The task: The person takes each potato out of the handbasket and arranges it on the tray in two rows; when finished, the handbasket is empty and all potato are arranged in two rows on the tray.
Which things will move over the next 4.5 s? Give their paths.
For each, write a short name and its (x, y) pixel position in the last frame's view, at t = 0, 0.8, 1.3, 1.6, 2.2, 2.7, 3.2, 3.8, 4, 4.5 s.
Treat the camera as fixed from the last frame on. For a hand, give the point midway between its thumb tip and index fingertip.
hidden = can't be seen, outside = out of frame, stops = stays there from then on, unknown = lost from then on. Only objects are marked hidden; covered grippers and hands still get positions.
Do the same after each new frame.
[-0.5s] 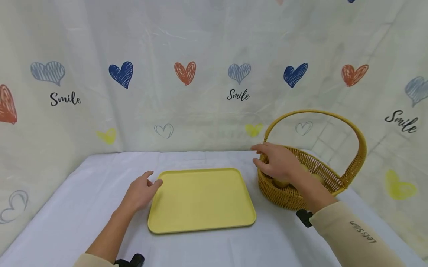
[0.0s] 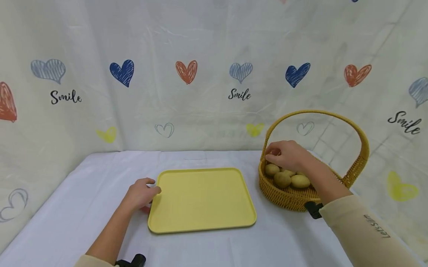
round yellow potato: (282, 179) (282, 179) (282, 179) (282, 179) (282, 179) (282, 179) (281, 180) (279, 176) (278, 170) (278, 164)
right hand: (271, 157) (283, 158) (282, 162) (282, 166) (283, 173) (283, 176) (283, 177) (282, 172) (281, 167) (283, 160)

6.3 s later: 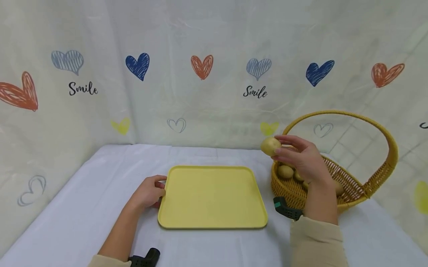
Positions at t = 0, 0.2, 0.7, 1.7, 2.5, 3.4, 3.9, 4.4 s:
round yellow potato: (271, 147) (262, 147) (241, 149) (207, 155) (193, 166) (183, 174) (181, 175) (186, 174)
right hand: (282, 144) (272, 146) (251, 147) (215, 153) (199, 163) (187, 171) stops

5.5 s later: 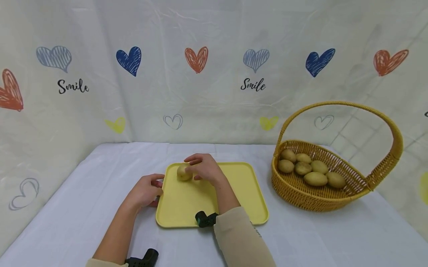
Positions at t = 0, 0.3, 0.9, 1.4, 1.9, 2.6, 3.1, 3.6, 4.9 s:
right hand: (189, 167) (190, 166) (197, 158) (202, 149) (205, 147) (213, 143) (227, 137) (254, 130) (292, 133)

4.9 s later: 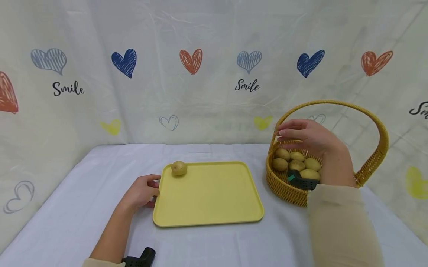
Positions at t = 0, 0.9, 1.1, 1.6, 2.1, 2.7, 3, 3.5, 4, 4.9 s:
oval yellow potato: (310, 175) (310, 175) (310, 175) (310, 175) (307, 176) (305, 183) (305, 183) (300, 175) (298, 156) (292, 141)
right hand: (285, 131) (298, 148) (300, 151) (307, 164) (312, 172) (310, 180) (309, 181) (304, 173) (301, 151) (299, 134)

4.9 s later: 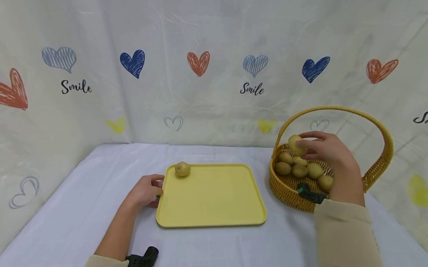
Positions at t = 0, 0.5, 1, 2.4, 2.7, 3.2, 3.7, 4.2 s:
oval yellow potato: (298, 145) (285, 140) (268, 143) (216, 154) (212, 156) (208, 163) (206, 170) (206, 171)
right hand: (304, 138) (292, 133) (275, 136) (220, 149) (216, 153) (211, 160) (208, 166) (207, 167)

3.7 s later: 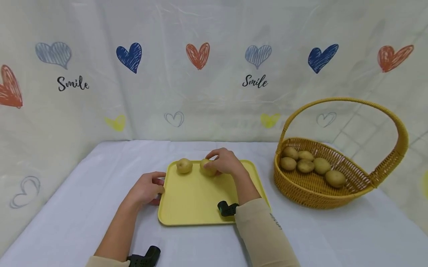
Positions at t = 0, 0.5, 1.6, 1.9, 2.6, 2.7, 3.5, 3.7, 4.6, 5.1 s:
right hand: (210, 163) (209, 164) (215, 159) (214, 156) (220, 149) (220, 148) (236, 137) (239, 137) (258, 132) (279, 130)

